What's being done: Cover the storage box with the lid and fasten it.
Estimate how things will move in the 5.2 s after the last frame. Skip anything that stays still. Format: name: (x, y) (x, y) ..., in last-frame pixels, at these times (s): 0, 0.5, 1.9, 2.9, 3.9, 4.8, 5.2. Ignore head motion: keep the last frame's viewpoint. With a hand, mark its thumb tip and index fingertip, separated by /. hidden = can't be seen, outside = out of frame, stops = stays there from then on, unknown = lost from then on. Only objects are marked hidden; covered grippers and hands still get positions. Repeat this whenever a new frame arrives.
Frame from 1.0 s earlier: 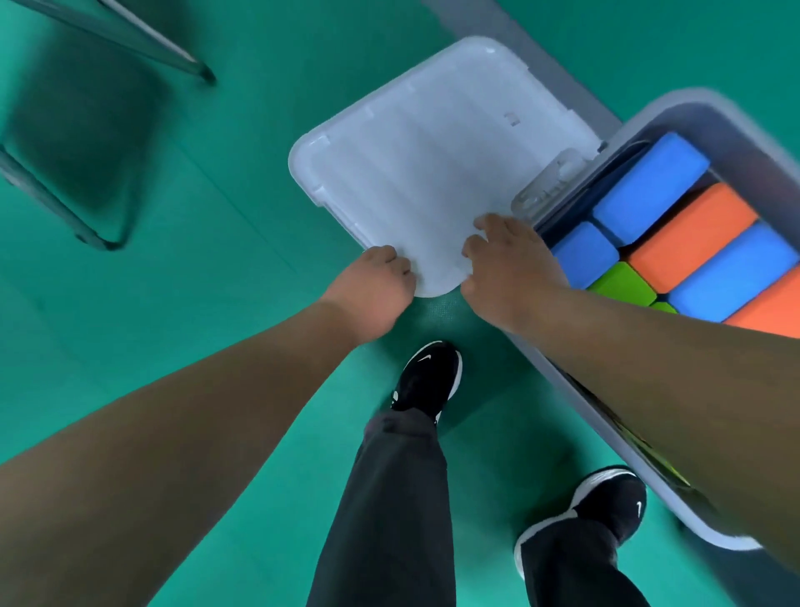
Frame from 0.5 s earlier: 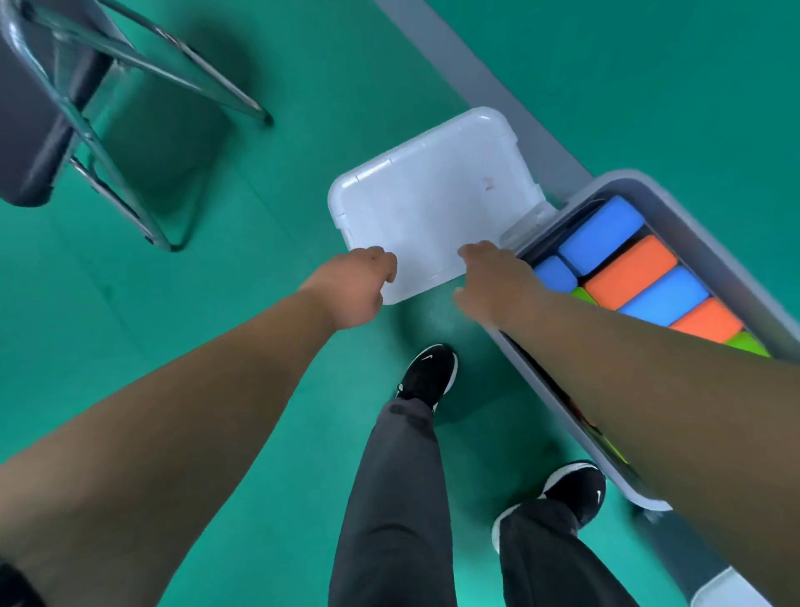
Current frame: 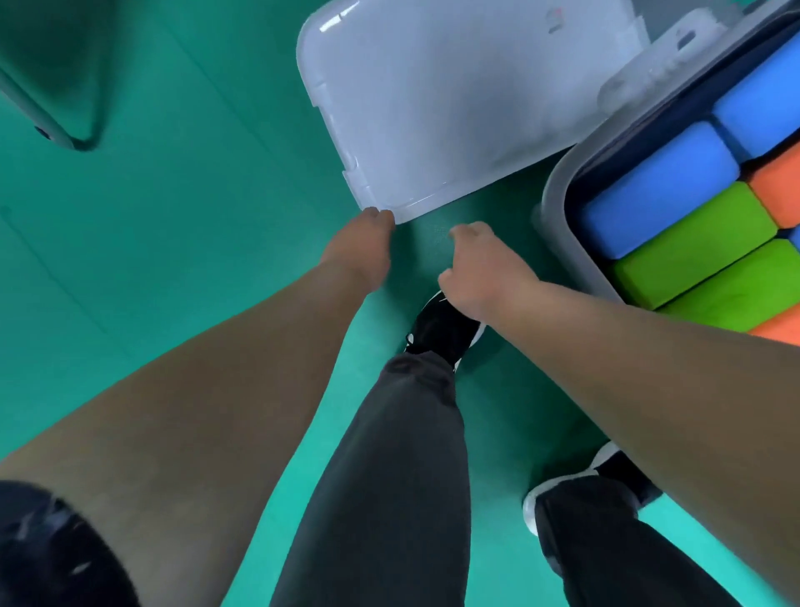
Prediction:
white plastic box lid: (472, 75) (462, 90) hidden outside outside outside outside
left hand: (370, 253)/(381, 234) (376, 235)/(390, 218) unknown
right hand: (451, 270)/(458, 242) (443, 245)/(453, 220) unknown

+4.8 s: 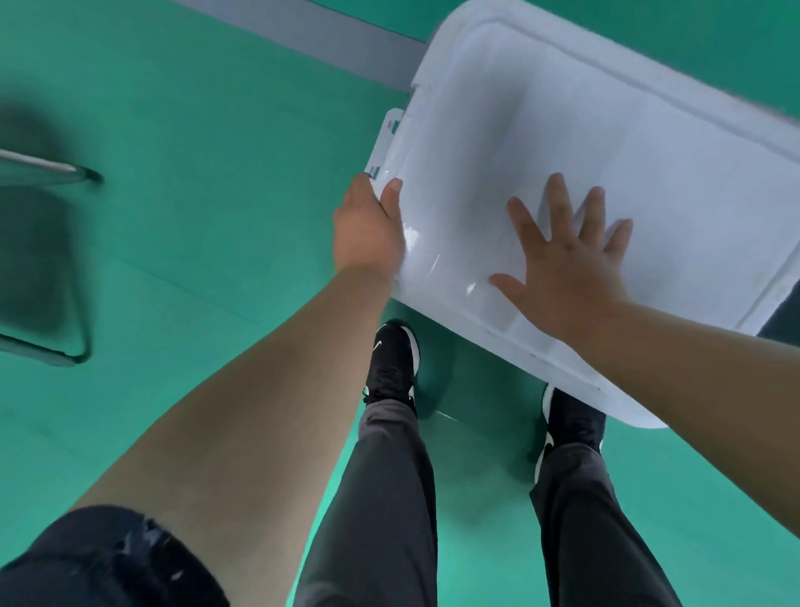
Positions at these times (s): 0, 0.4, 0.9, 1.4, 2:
white plastic box lid: (598, 213) (590, 208) (584, 204) (600, 211) (600, 211)
left hand: (387, 183)/(372, 196) (394, 190)/(364, 202) (406, 181)/(352, 140) (404, 162)/(396, 140) (607, 263)/(615, 156)
right hand: (493, 273)/(520, 201) (494, 273)/(522, 191) (493, 268)/(514, 189) (494, 264)/(515, 184) (711, 283)/(748, 248)

